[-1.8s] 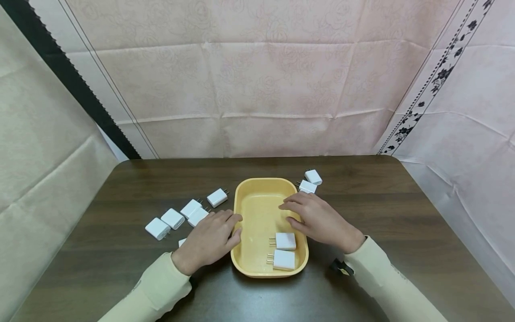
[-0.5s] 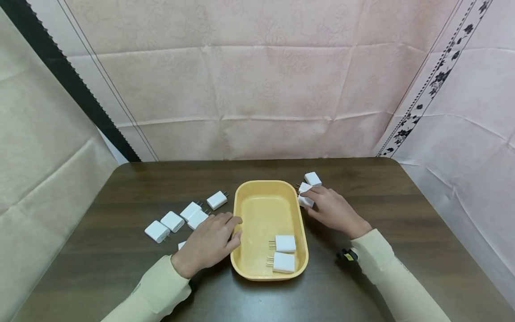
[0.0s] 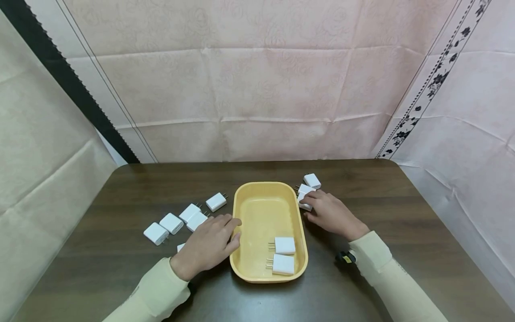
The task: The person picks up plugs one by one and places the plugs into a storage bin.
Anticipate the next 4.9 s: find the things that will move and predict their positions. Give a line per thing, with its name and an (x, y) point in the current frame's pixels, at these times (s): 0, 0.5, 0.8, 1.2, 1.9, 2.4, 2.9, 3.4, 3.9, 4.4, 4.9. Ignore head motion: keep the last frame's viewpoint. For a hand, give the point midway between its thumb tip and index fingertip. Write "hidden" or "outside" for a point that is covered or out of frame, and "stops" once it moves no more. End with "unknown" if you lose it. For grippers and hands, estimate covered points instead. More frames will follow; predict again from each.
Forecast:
right hand: (301, 209) (302, 208) (303, 208) (304, 206) (302, 207) (300, 208) (300, 207) (299, 203) (301, 200) (300, 196) (295, 197)

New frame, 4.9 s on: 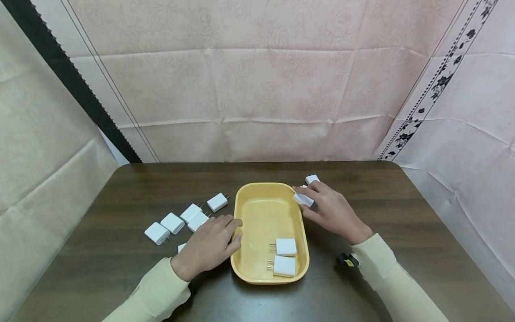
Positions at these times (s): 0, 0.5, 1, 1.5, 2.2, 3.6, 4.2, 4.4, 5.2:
white plug adapter: (303, 199) (299, 202) (288, 210) (284, 218) (281, 224) (282, 229) stops
right hand: (297, 198) (291, 203) (281, 211) (277, 218) (274, 225) (277, 230) stops

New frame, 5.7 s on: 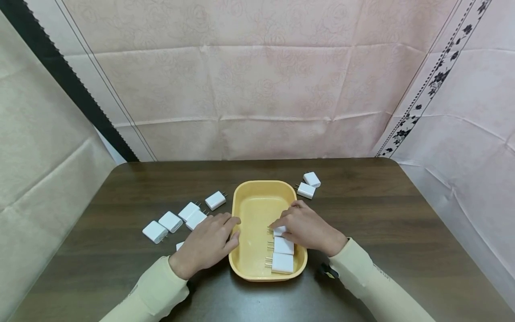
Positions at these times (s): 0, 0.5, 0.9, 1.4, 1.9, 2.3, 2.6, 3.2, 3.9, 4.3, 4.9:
right hand: (276, 232) (276, 232) (276, 232) (275, 230) (275, 216) (281, 201) (287, 195) (296, 191) (302, 192) (301, 194) (300, 196)

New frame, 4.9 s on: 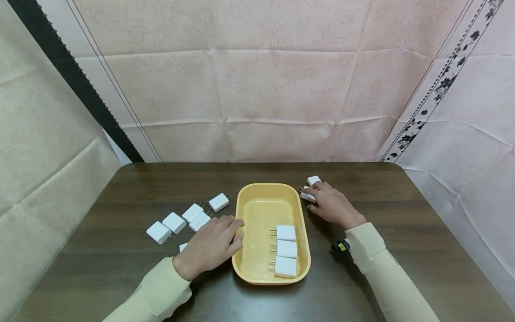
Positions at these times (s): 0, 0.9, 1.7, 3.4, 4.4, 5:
white plug adapter: (308, 196) (307, 198) (310, 201) (308, 194) (297, 200) (285, 209)
right hand: (304, 199) (303, 200) (307, 203) (302, 195) (291, 203) (281, 212)

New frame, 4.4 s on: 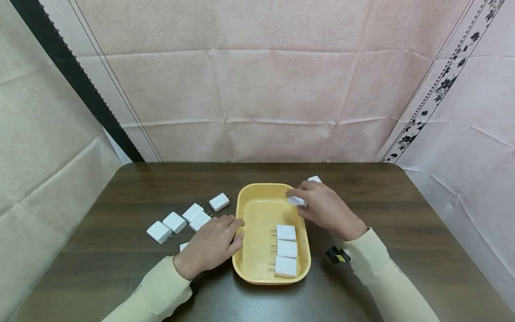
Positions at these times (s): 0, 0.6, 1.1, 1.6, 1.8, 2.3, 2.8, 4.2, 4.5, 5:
white plug adapter: (297, 200) (285, 209) (284, 214) (284, 214) (283, 214) (283, 216) (283, 218) (283, 222) stops
right hand: (292, 203) (281, 212) (278, 216) (278, 216) (278, 217) (279, 218) (278, 219) (277, 223) stops

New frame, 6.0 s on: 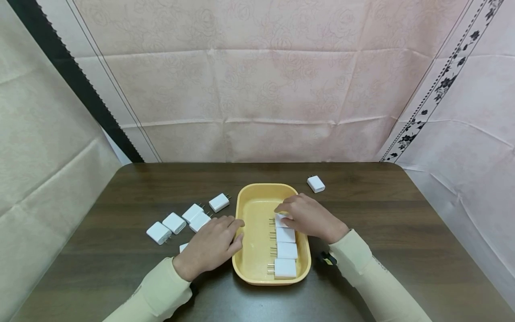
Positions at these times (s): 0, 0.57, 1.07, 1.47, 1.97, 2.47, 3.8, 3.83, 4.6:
right hand: (277, 218) (286, 203) (294, 195) (301, 192) (307, 191) (309, 192) (309, 192) (309, 192) (307, 188)

